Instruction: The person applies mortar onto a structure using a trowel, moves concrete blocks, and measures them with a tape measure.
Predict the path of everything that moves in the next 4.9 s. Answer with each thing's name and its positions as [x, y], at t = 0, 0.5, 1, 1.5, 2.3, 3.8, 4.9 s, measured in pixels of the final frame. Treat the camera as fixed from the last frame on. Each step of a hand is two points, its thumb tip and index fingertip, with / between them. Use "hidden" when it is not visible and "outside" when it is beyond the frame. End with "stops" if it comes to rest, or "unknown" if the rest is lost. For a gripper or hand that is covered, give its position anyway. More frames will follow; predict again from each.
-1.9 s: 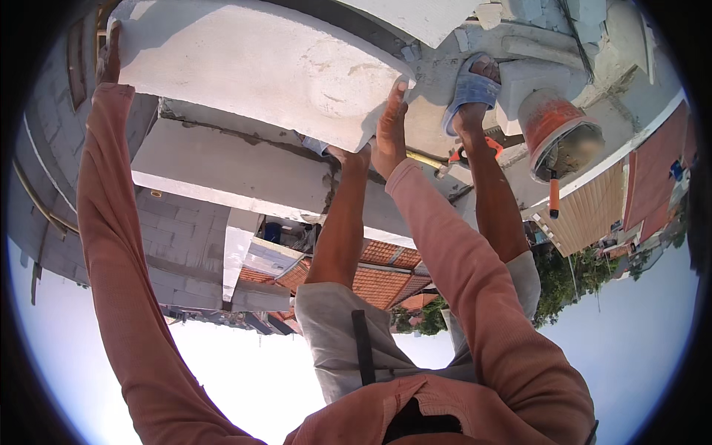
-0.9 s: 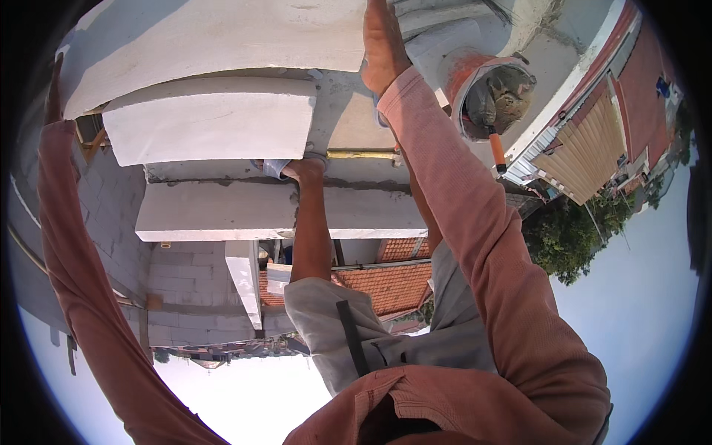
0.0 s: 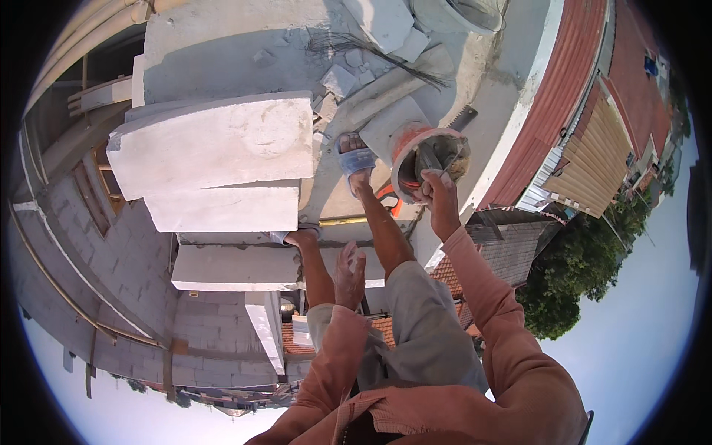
red mortar bucket: [429, 161] [360, 86] [291, 54] [280, 49] stops
trowel with orange handle: [429, 165] [417, 78] hidden hidden hidden [324, 26] [324, 26]
small white concrete block offcut: hidden hidden hidden hidden hidden [259, 336] [255, 318]
left hand: [362, 256]/[352, 244] [347, 329]/[311, 314] [356, 319]/[315, 310] [354, 318]/[316, 310] [362, 315]/[324, 308] [257, 335]/[267, 321] [250, 323]/[258, 309]
right hand: [428, 174]/[425, 179] [384, 80]/[379, 93] [274, 46]/[274, 29] [411, 39]/[407, 44] [386, 27]/[393, 35] [342, 336]/[319, 324] [361, 338]/[352, 324]

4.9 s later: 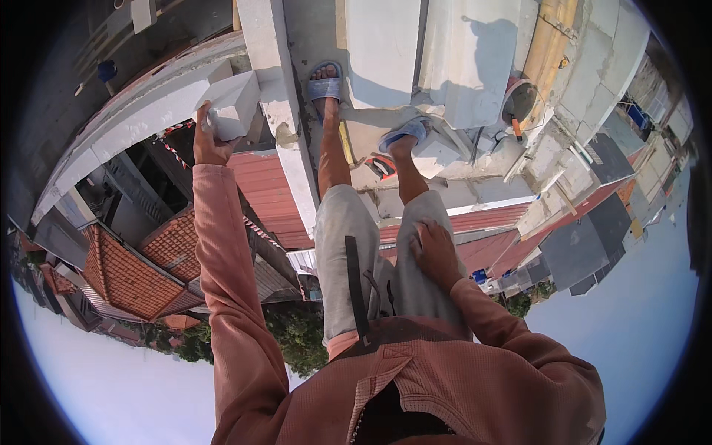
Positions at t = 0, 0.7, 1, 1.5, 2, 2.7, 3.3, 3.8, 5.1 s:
small white concrete block offcut: [231, 106] [380, 124] [459, 136] [476, 147] [474, 136] stops
left hand: [206, 102]/[217, 101] [392, 145]/[367, 130] [463, 166]/[449, 138] [486, 160]/[476, 144] [478, 142]/[469, 136] [362, 207]/[340, 179] [361, 210]/[328, 180] [338, 172]/[319, 180] [347, 179]/[330, 181]
right hand: [417, 240]/[421, 224] [404, 242]/[408, 229] [420, 238]/[423, 228] [431, 238]/[433, 229] [428, 246]/[430, 233] [423, 218]/[419, 219] [421, 215]/[426, 213] [421, 203]/[433, 202] [426, 204]/[439, 201]

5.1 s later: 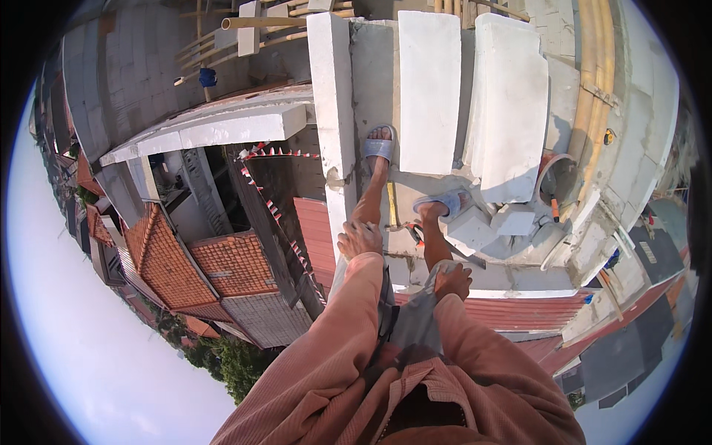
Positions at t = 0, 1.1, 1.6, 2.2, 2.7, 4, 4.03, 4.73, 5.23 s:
left hand: [371, 227]/[357, 227] [374, 229]/[364, 231] [389, 227]/[372, 225] [399, 224]/[377, 223] [391, 226]/[377, 229] [387, 228]/[375, 233] stops
right hand: [443, 269]/[458, 270] [459, 260]/[474, 256] [464, 237]/[482, 232] [466, 226]/[483, 221] [466, 231]/[482, 227] [461, 250]/[477, 247] [461, 250]/[477, 247] unknown

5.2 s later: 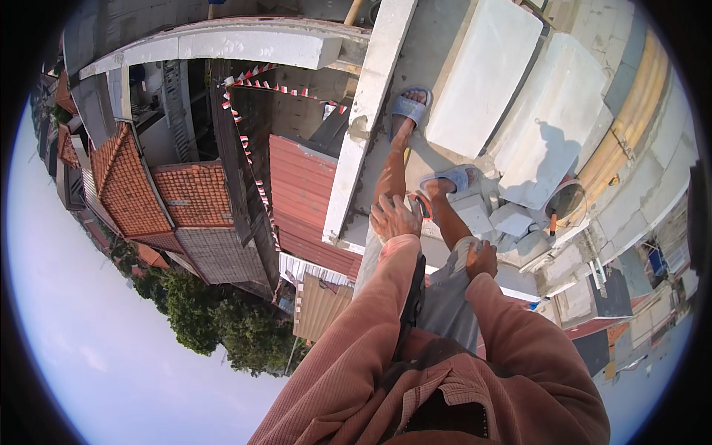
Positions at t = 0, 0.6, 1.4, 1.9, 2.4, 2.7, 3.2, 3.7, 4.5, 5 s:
left hand: [411, 200]/[397, 203] [414, 203]/[397, 201] [412, 200]/[397, 200] [407, 197]/[389, 194] [404, 191]/[387, 186] stops
right hand: [473, 243]/[483, 243] [474, 243]/[485, 242] [467, 249]/[479, 247] [450, 256]/[459, 257] [429, 257]/[440, 259] stops

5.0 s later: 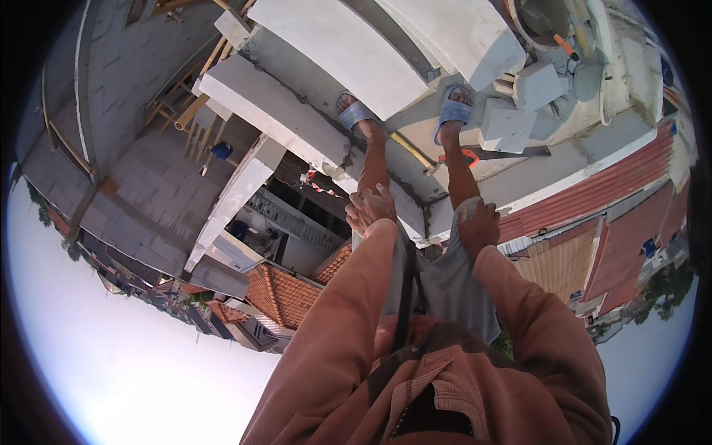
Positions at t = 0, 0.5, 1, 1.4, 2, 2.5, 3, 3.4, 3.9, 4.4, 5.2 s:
red mortar bucket: [540, 20] [540, 20] [540, 20] [540, 20] [540, 20] [540, 20] [540, 20] [551, 17] [616, 34] stops
trowel with orange handle: [554, 36] [554, 36] [554, 36] [554, 36] [554, 36] [554, 36] [554, 36] [553, 22] [622, 56] [618, 58] [616, 56]
left hand: [380, 188]/[370, 195] [376, 192]/[367, 198] [375, 195]/[365, 200] [372, 184]/[360, 189] [388, 160]/[364, 148] [453, 17]/outside unknown
right hand: [465, 213]/[481, 202] [462, 206]/[477, 198] [458, 198]/[465, 198] [514, 156]/[515, 154] [577, 106]/[586, 102] [553, 23]/[559, 19] [516, 9]/[514, 9] [575, 18]/[562, 23] unknown

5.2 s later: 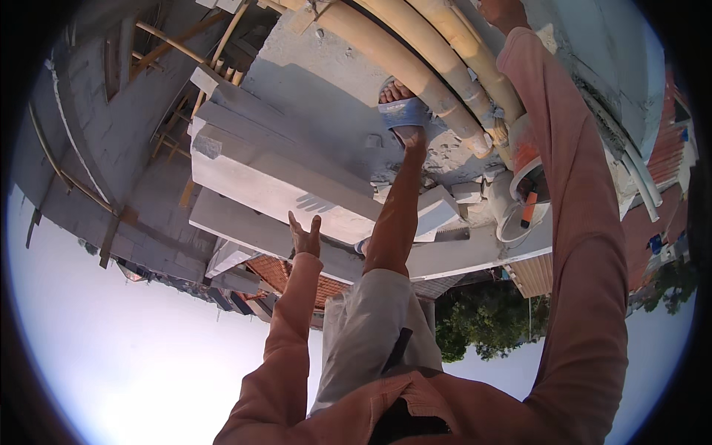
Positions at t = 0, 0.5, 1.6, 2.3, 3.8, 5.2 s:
yellow and black tape measure: [491, 100] [479, 176] [396, 340] [340, 327] [260, 258] [260, 254]
thin dark pencil: hidden [469, 111] [404, 310] [354, 295] [272, 210] [271, 211]
right hand: outside [478, 148]/[478, 131] [419, 326]/[412, 314] [356, 314]/[355, 290] [284, 223]/[289, 215] [282, 223]/[287, 215]

